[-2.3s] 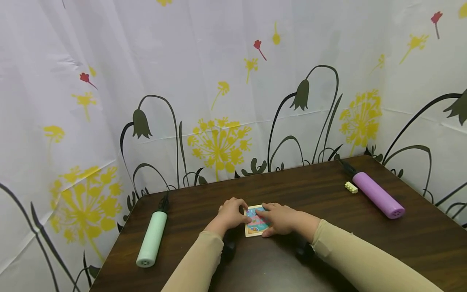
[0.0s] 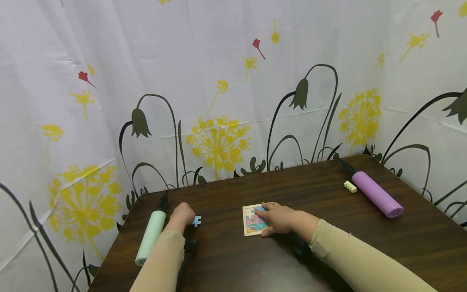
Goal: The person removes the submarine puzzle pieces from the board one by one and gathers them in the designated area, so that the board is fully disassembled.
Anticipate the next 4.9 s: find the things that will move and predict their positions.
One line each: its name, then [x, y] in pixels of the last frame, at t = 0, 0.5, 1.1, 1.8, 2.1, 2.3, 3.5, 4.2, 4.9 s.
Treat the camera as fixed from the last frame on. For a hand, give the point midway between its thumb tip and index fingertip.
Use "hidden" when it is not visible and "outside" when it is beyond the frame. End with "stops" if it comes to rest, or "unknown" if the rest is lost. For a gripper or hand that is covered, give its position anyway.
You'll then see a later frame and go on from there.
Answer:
blue edge puzzle piece: [258, 209] [258, 209] [258, 209] [258, 209] [260, 209] [259, 209] [218, 216] stops
right hand: [248, 221] [248, 221] [249, 221] [258, 219] stops

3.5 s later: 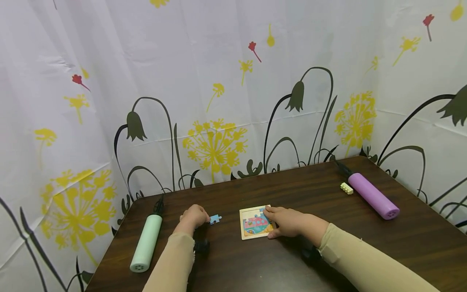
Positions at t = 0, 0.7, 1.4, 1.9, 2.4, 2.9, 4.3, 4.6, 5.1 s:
left hand: [200, 218] [244, 208] [254, 214] [259, 213] [259, 212] [255, 209] [242, 219] stops
right hand: [255, 222] [255, 222] [257, 222] [263, 220] stops

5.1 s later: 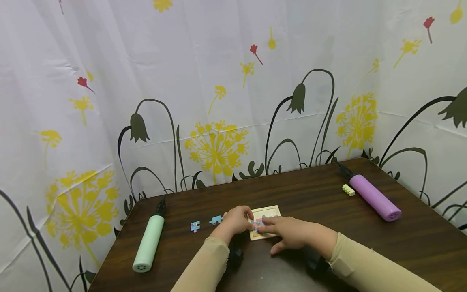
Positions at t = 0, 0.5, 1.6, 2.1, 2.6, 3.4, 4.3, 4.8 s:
pink edge puzzle piece: [256, 223] [255, 223] [210, 227] [191, 246] stops
left hand: [244, 222] [244, 221] [198, 220] [178, 239] [199, 226] [252, 220] [252, 220] [251, 213]

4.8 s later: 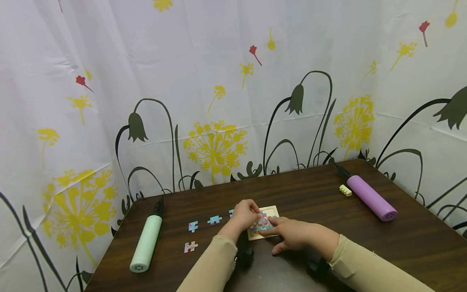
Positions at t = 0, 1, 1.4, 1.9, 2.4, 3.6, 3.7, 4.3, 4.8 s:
pink four-tab puzzle piece: [262, 219] [214, 235] stops
pink, blue and yellow puzzle piece: [270, 221] [270, 221] [270, 221] [270, 221] [270, 221] [270, 221] [270, 221] [271, 219] [261, 210]
left hand: [249, 213] [201, 228] [202, 231] [218, 220] [251, 219] [258, 220] [258, 220] [257, 219] [246, 209]

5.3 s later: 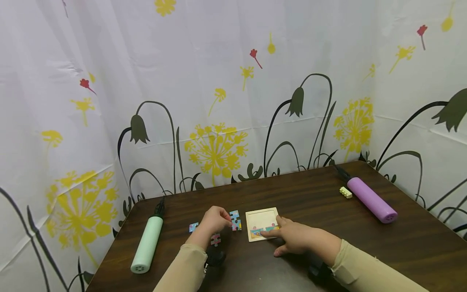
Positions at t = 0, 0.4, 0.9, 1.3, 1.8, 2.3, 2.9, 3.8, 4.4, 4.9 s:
pink, blue and yellow puzzle piece: [236, 225] [237, 234] hidden hidden hidden [237, 236] stops
orange and blue corner puzzle piece: [255, 234] [255, 234] [255, 234] [257, 233] [256, 232] [238, 229] [190, 264] [190, 268] stops
left hand: [222, 222] [223, 230] [242, 228] [243, 232] [244, 231] [226, 224] [179, 256] [230, 233] [253, 231] [253, 230]

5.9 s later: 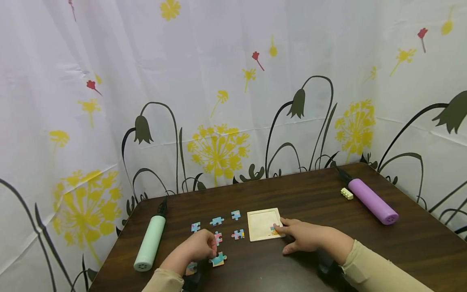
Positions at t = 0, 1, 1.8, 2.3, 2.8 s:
orange and yellow corner puzzle piece: [275, 230] [275, 230] [275, 230] [276, 229] [247, 233]
left hand: [205, 253] [260, 227] [265, 227] [262, 222] [239, 223]

